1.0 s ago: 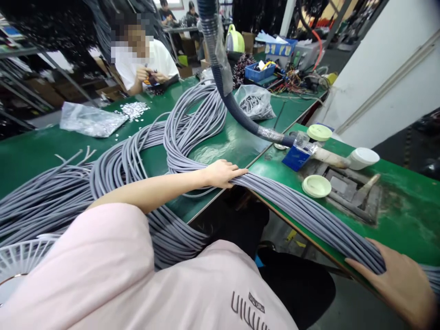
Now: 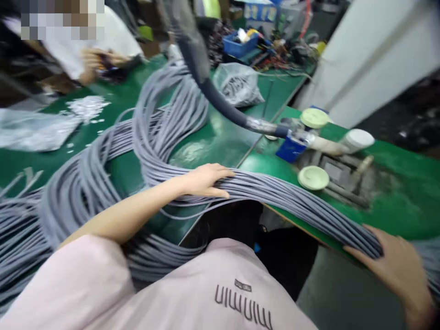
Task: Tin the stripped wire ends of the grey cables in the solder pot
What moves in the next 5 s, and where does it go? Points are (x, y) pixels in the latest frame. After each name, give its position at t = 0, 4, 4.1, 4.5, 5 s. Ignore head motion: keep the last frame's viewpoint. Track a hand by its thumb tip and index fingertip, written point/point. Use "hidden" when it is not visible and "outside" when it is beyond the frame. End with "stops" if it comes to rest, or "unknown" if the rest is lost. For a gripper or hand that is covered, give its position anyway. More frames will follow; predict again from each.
bundle of grey cables: (220, 183) (211, 182) (208, 182) (220, 184) (238, 191)
left hand: (231, 198)/(237, 177) (200, 193)/(208, 172) (201, 196)/(209, 172) (254, 217)/(270, 199) (300, 228)/(305, 216)

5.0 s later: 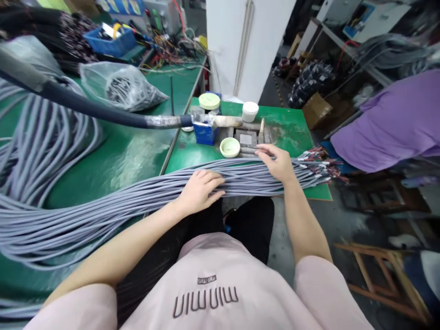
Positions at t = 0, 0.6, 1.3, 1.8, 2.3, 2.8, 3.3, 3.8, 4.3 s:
bundle of grey cables: (155, 192) (176, 183) (159, 191) (146, 194) (145, 183) (159, 176) (185, 170) (186, 169) (159, 177)
left hand: (226, 194)/(227, 183) (260, 193)/(264, 189) (231, 217)/(243, 208) (152, 204)/(144, 178) (155, 186)/(151, 164) (224, 198)/(231, 192) (248, 186)/(246, 183) (251, 187)/(250, 185) (260, 210)/(263, 202)
right hand: (260, 155)/(256, 149) (267, 209)/(263, 208) (285, 162)/(286, 155) (284, 164)/(284, 162) unknown

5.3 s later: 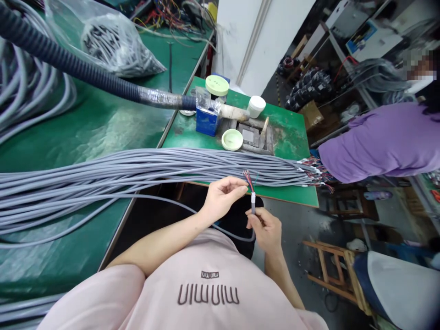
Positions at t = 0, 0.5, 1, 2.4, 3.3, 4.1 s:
single grey cable with stripped ends: (175, 203) (175, 202) (176, 203) (185, 201) (175, 199) (172, 200)
left hand: (251, 188)/(247, 187) (250, 186)/(243, 189) (244, 187)/(243, 191) (252, 194)/(247, 198) (223, 170)/(224, 161) (222, 165)/(220, 166)
right hand: (250, 215)/(246, 216) (246, 214)/(242, 215) (246, 210)/(242, 211) (253, 195)/(249, 189) (235, 134)/(241, 140) (248, 127)/(251, 133)

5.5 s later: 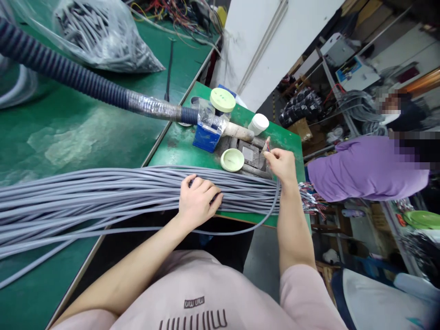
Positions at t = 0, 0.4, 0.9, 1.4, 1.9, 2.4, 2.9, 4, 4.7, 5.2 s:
single grey cable with stripped ends: (158, 229) (173, 237) (179, 248) (170, 249) (174, 250) (172, 249) (170, 252) (192, 218) (176, 224) (174, 224)
left hand: (221, 193)/(220, 192) (250, 214)/(248, 203) (253, 231)/(257, 231) (255, 236)/(254, 236) (261, 251)/(258, 248) (259, 257)/(256, 250) (259, 252)/(255, 246) (246, 233)/(256, 219) (233, 215)/(240, 205) (233, 214)/(240, 205)
right hand: (265, 153)/(266, 163) (256, 204)/(253, 213) (258, 230)/(252, 218) (256, 243)/(253, 228) (262, 233)/(261, 237) (270, 230)/(260, 228) (271, 229)/(262, 226) (332, 164)/(315, 160) (248, 153)/(245, 154) (241, 152)/(239, 153)

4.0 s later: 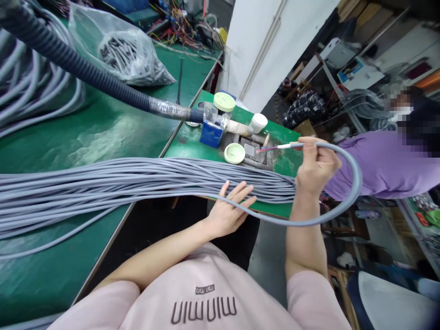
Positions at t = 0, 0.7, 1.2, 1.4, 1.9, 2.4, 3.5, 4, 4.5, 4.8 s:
single grey cable with stripped ends: (199, 193) (186, 203) (185, 203) (185, 203) (187, 204) (188, 209) (186, 211) (186, 212) stops
left hand: (246, 212)/(256, 199) (236, 199)/(242, 190) (236, 199)/(242, 190) (236, 199)/(241, 190) (236, 198)/(241, 190) (236, 198)/(241, 190) (238, 206)/(244, 200) (257, 223)/(265, 220) (263, 227)/(260, 231) (260, 226)/(253, 232)
right hand: (312, 140)/(300, 139) (246, 142)/(244, 144) (240, 142)/(239, 145) (239, 143)/(238, 144) (267, 135)/(265, 137) (266, 135)/(264, 138) (274, 135)/(272, 137) (272, 214)/(272, 208) (259, 247)/(253, 245) (260, 244)/(262, 234)

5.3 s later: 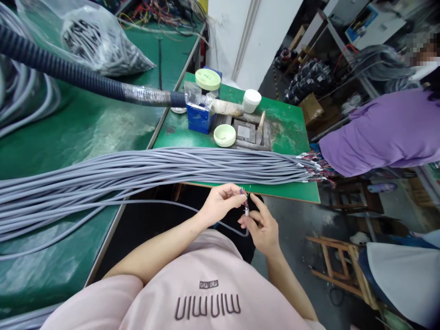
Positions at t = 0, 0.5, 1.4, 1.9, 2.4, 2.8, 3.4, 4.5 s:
left hand: (250, 197)/(243, 199) (249, 197)/(245, 203) (246, 193)/(241, 195) (246, 193)/(241, 195) (245, 192)/(241, 193) (243, 190)/(238, 193) (231, 182)/(234, 181) (222, 175)/(229, 167)
right hand: (245, 217)/(251, 194) (249, 201)/(247, 191) (247, 194)/(246, 196) (246, 192)/(245, 196) (246, 191)/(245, 196) (244, 191)/(244, 196) (265, 150)/(269, 158) (248, 130)/(250, 130)

